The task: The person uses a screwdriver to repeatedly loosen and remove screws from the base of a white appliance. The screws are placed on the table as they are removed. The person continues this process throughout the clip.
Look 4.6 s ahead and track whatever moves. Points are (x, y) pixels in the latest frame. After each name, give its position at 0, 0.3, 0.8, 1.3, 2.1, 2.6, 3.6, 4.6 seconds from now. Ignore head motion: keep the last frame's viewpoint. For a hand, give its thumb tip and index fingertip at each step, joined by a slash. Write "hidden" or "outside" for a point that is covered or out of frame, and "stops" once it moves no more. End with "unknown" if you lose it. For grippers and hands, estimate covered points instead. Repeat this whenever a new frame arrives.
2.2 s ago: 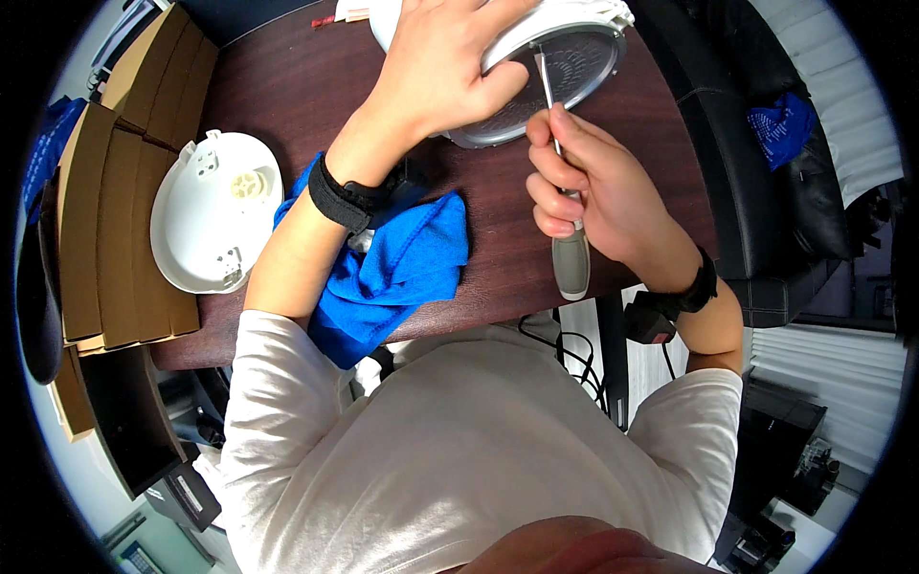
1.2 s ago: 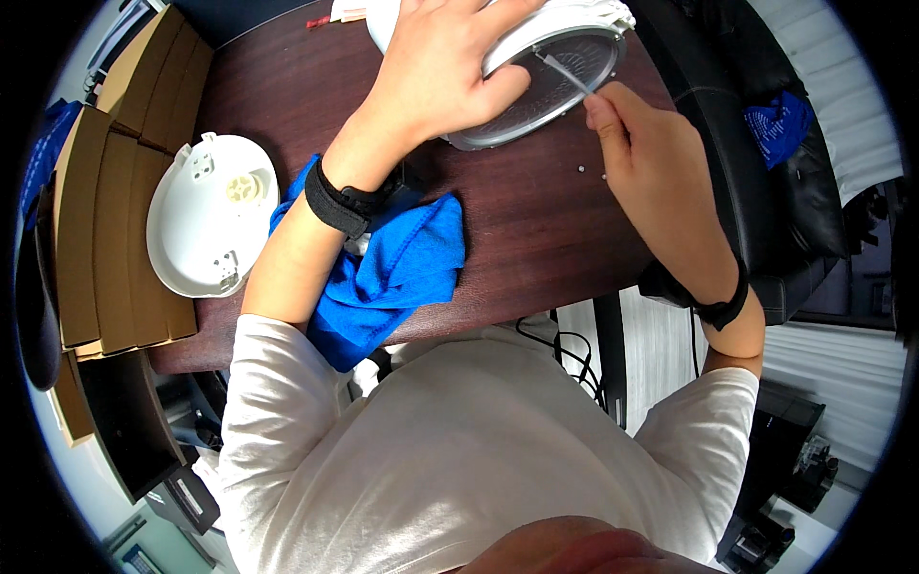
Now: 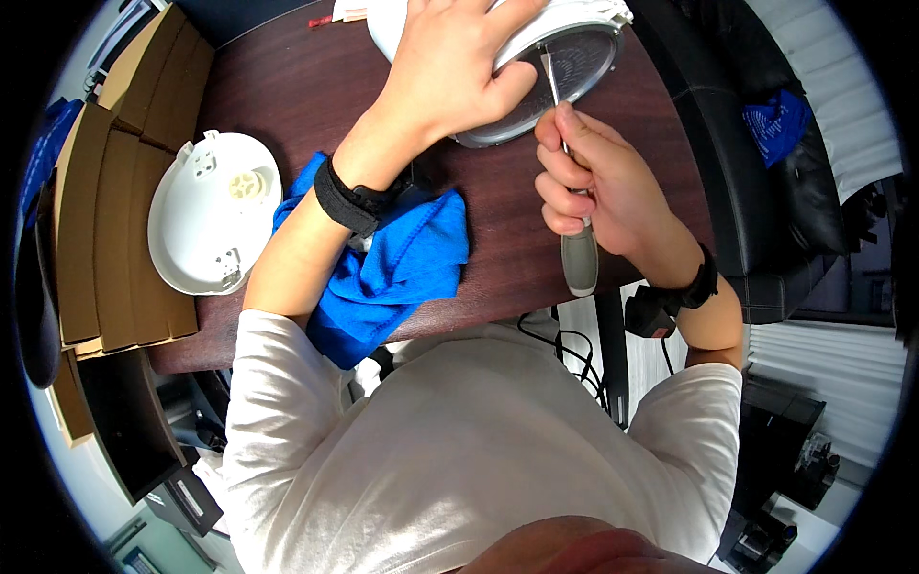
gray-handled flathead screwdriver: (569, 175) (606, 153) (629, 125) (633, 123) (638, 121) (584, 144) (636, 124) (655, 115)
right hand: (562, 103)/(547, 147) (586, 112)/(580, 152) (586, 96)/(603, 112) (591, 95)/(609, 115) (593, 94)/(612, 110) (561, 102)/(559, 144) (593, 93)/(614, 119) (605, 89)/(625, 103)

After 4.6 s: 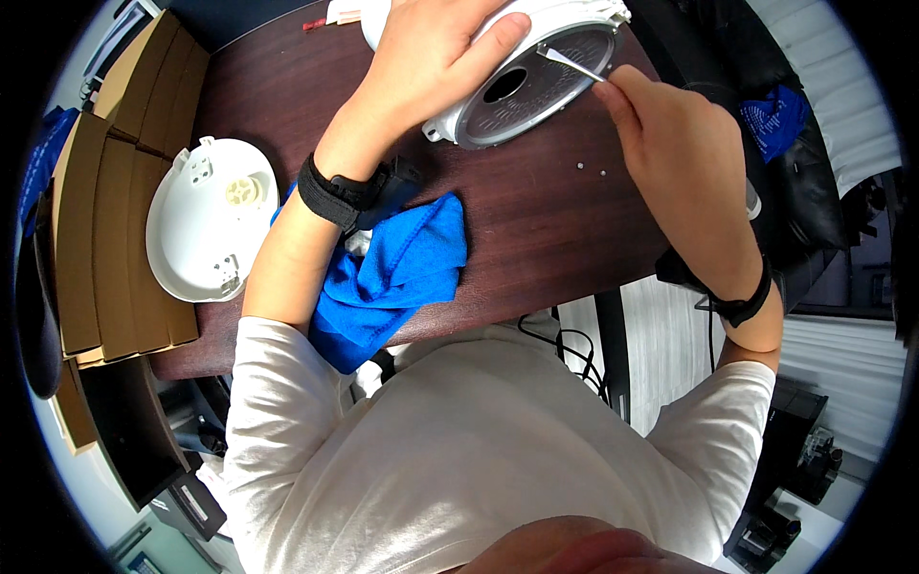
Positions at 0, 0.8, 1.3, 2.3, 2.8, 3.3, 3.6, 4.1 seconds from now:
gray-handled flathead screwdriver: (653, 115) (648, 114) (649, 113) (662, 121) (612, 120) (583, 142) (569, 146) (526, 158)
right hand: (603, 89)/(623, 103) (594, 90)/(615, 104) (598, 92)/(621, 107) (610, 126)/(606, 90) (576, 92)/(583, 128) (562, 96)/(555, 141) (558, 95)/(543, 140) (538, 103)/(508, 137)

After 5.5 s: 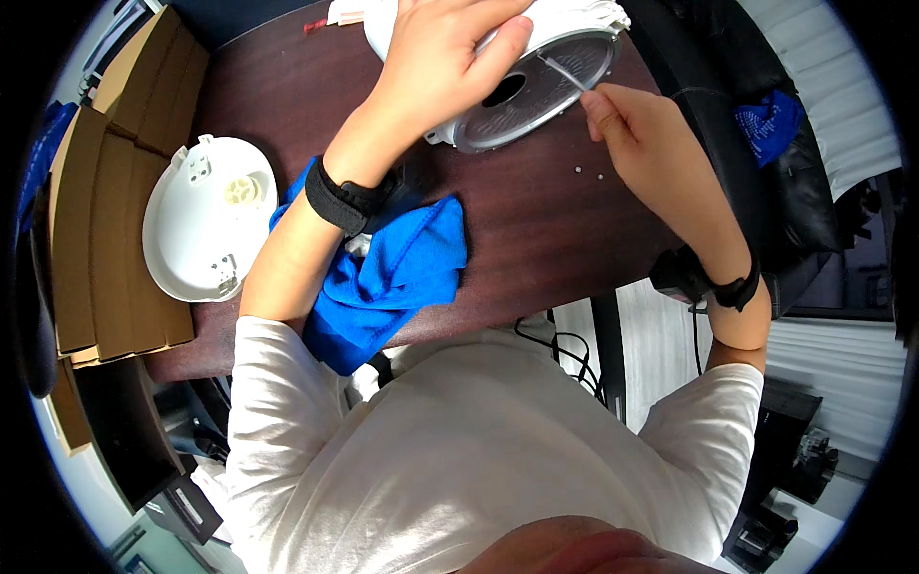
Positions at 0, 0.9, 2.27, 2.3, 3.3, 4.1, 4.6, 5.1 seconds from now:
gray-handled flathead screwdriver: (623, 123) (633, 108) (612, 137) (620, 134) (640, 115) (623, 113) (601, 144) (554, 160)
right hand: (582, 95)/(601, 124) (585, 83)/(605, 105) (578, 110)/(587, 132) (581, 109)/(593, 128) (599, 93)/(622, 111) (585, 83)/(602, 116) (574, 86)/(594, 143) (560, 93)/(559, 147)

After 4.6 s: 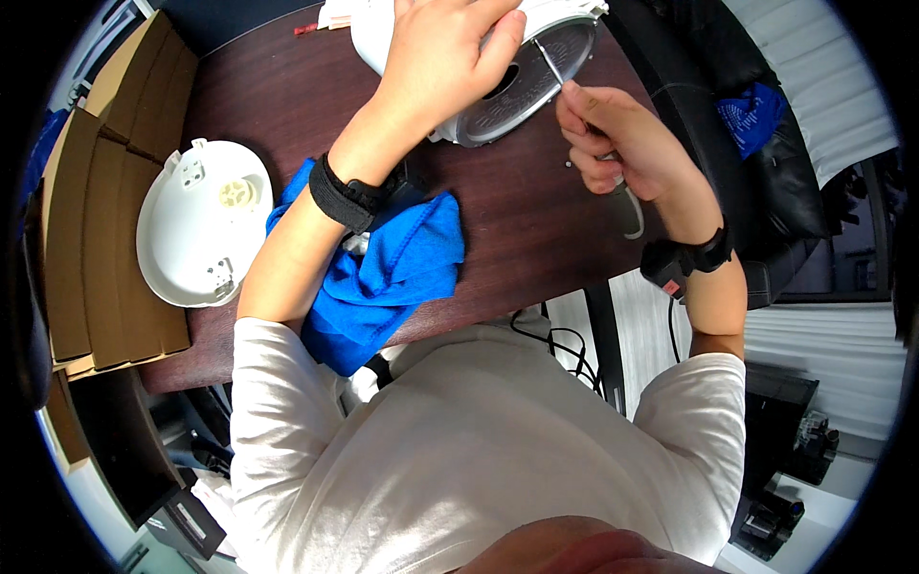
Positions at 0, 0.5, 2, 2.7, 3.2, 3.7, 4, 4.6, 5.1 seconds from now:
gray-handled flathead screwdriver: (592, 135) (547, 152) (619, 123) (629, 97) (622, 103) (575, 135) (538, 154) (589, 179) (560, 200)
left hand: (511, 19)/outside (513, 17)/outside (518, 20)/outside (518, 25)/outside (516, 23)/outside (515, 22)/outside (515, 22)/outside (527, 40)/outside (528, 53)/outside
right hand: (564, 80)/(585, 135) (550, 88)/(551, 139) (581, 93)/(596, 117) (590, 78)/(609, 100) (582, 83)/(601, 110) (559, 96)/(560, 141) (542, 100)/(522, 138) (587, 167)/(571, 169) (547, 207)/(558, 196)

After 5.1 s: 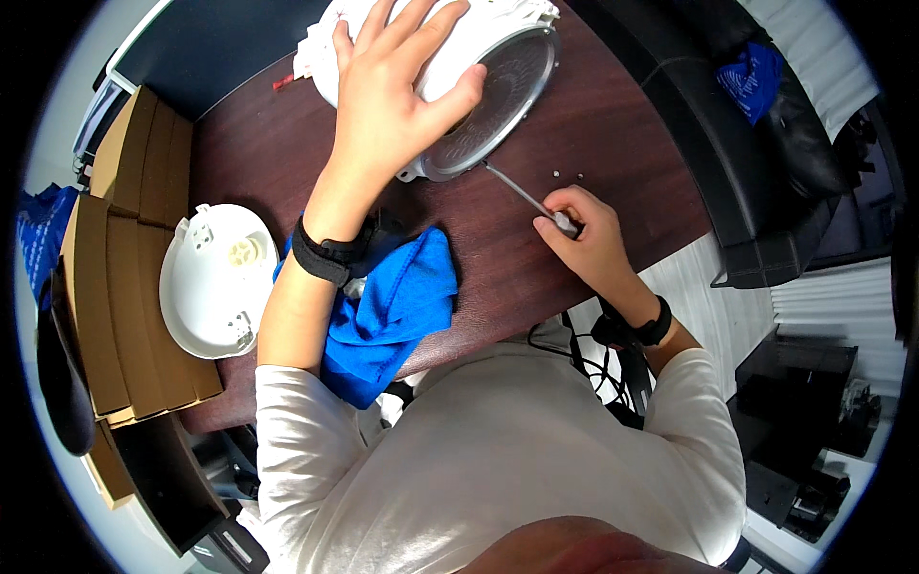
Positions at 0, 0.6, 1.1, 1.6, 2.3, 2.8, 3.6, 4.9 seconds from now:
gray-handled flathead screwdriver: (550, 214) (551, 237) (602, 170) (607, 138) (608, 123) (605, 103) (601, 102) (578, 122)
right hand: (538, 222)/(548, 209) (547, 242)/(560, 226) (602, 192)/(607, 169) (600, 164)/(612, 130) (603, 136)/(607, 119) (592, 102)/(602, 107) (581, 104)/(613, 109) (556, 119)/(578, 138)

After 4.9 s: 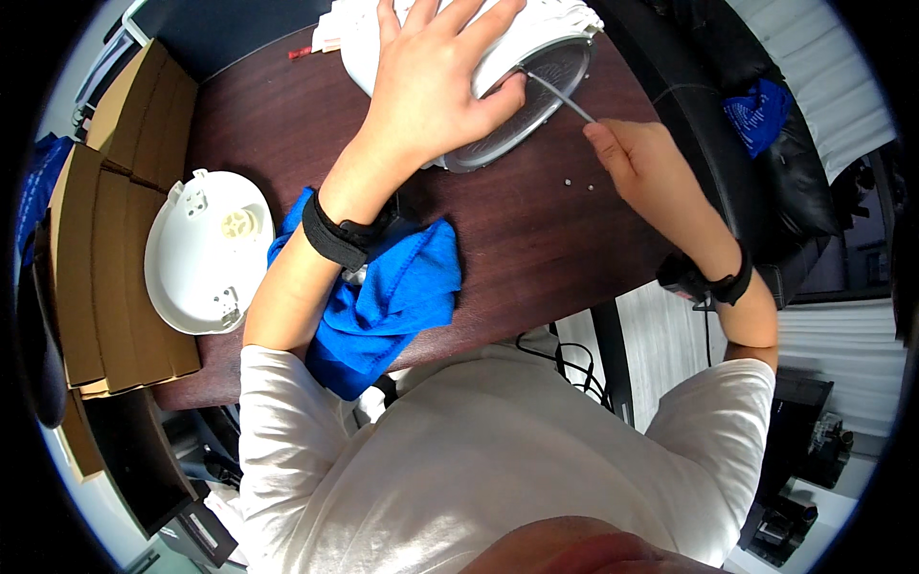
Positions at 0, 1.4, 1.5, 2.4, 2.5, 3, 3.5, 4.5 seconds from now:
gray-handled flathead screwdriver: (605, 135) (599, 148) (602, 142) (562, 171) (552, 176) (605, 161) (617, 142) (621, 99)
left hand: (510, 81)/outside (508, 80)/(537, 6) (511, 80)/(538, 6) (510, 77)/(536, 5) stops
right hand: (584, 129)/(600, 150) (589, 140)/(605, 173) (591, 137)/(608, 169) (553, 147)/(557, 210) (546, 150)/(542, 213) (588, 159)/(609, 187) (594, 135)/(622, 162) (596, 101)/(620, 108)

